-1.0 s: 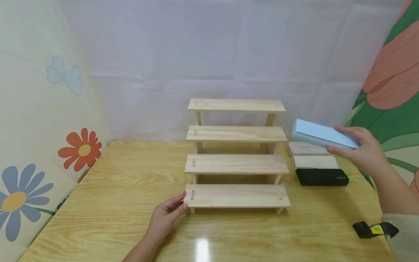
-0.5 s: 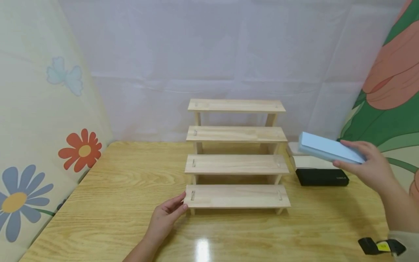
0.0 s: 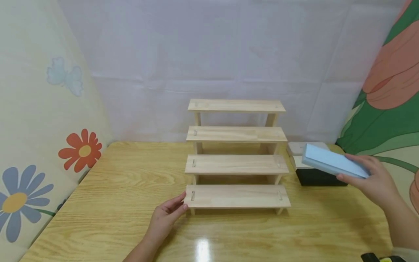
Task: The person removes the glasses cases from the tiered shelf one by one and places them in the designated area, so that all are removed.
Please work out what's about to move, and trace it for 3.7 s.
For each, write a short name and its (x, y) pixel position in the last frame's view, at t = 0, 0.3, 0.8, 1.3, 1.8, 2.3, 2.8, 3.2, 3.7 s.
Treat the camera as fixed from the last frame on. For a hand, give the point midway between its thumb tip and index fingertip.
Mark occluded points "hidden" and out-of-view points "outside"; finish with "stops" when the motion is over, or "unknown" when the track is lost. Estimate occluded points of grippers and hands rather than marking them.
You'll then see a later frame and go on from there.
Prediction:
light blue glasses case: (335, 162) (336, 170) (334, 181) (333, 192) (332, 199) (331, 202) (330, 202) (330, 202) hidden
right hand: (325, 163) (325, 170) (325, 183) (324, 193) (324, 198) (321, 200) stops

